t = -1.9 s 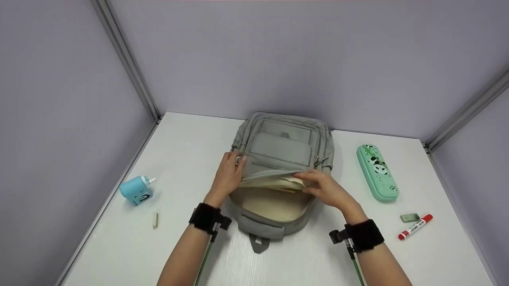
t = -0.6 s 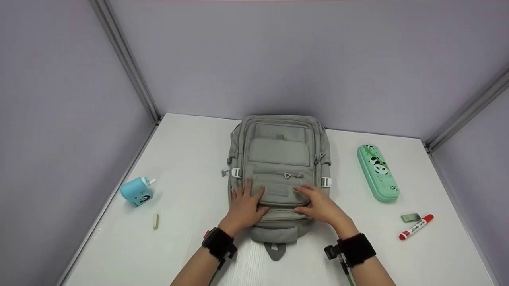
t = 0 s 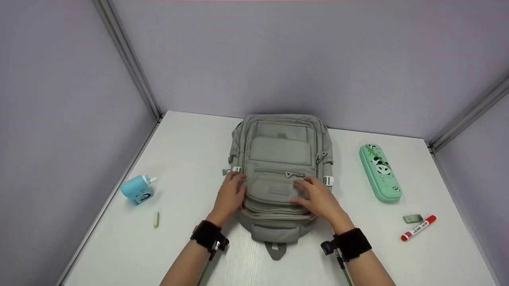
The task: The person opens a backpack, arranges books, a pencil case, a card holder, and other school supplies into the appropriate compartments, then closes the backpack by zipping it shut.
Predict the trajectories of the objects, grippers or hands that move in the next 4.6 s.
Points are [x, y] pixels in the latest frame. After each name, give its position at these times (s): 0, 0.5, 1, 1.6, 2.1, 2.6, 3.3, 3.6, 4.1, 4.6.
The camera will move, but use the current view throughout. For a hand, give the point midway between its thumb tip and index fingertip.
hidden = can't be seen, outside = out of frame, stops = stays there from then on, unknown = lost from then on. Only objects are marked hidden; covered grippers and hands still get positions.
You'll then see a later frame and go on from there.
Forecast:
left hand: [244, 179] [228, 166] [231, 170] [230, 176] [229, 178] [230, 179] [230, 187] [230, 181] [231, 177] [227, 184]
right hand: [291, 191] [286, 188] [285, 188] [284, 188] [284, 187] [283, 187] [283, 187] [283, 184] [282, 180] [282, 179]

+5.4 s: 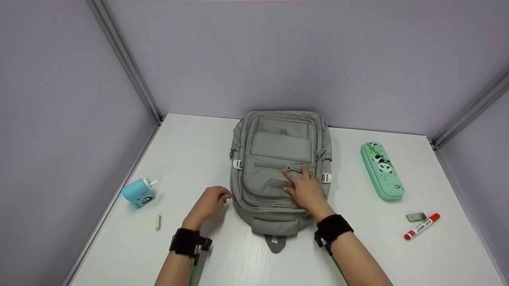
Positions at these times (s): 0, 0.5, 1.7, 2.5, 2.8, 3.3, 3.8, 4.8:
left hand: [229, 197] [237, 211] [258, 213] [262, 210] [253, 208] [253, 214] [252, 215] [277, 217]
right hand: [282, 180] [282, 179] [282, 182] [259, 215] [260, 215] [268, 220] [294, 219] [312, 216]

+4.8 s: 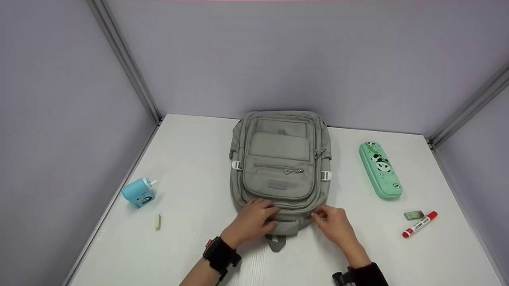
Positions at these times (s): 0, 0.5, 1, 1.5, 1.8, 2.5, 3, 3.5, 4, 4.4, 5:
left hand: [277, 216] [287, 217] [286, 221] [287, 223] [286, 224] [285, 228] [284, 227] [286, 218] [277, 210] stops
right hand: [311, 215] [313, 217] [325, 212] [334, 196] [335, 188] [336, 174] [335, 172] [322, 162] [320, 164] stops

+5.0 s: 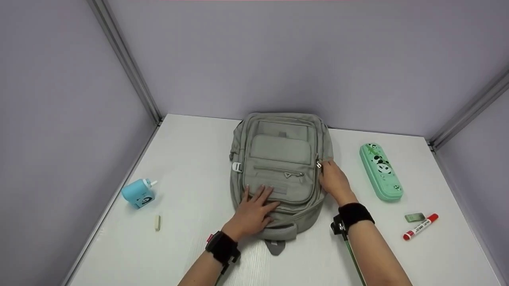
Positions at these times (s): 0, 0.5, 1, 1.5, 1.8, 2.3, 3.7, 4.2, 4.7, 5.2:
right hand: [320, 168] [322, 167] [323, 167] [325, 178] [326, 181] [324, 190] [289, 214] [280, 216] [279, 216] [289, 206]

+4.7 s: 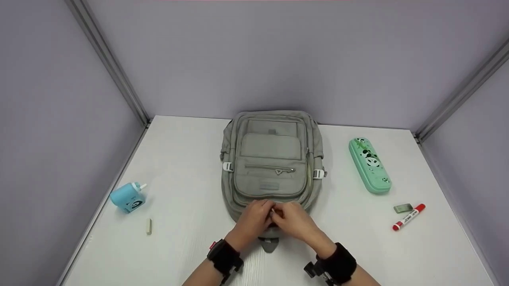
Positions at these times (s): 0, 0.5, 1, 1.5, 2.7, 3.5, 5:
left hand: [273, 210] [267, 206] [269, 205] [257, 205] [234, 204] [226, 194] [222, 163]
right hand: [271, 214] [281, 203] [283, 199] [284, 199] [271, 201] [279, 203] [288, 195]

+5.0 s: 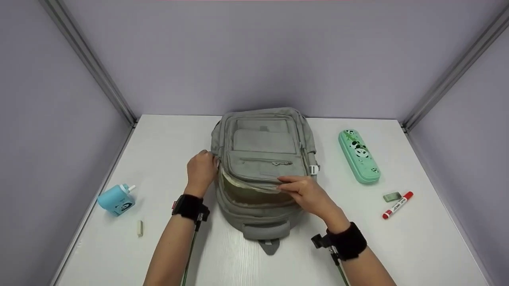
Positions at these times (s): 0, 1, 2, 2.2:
left hand: [212, 160] [231, 158] [249, 172] [247, 169]
right hand: [279, 190] [278, 179] [282, 173] [295, 159]

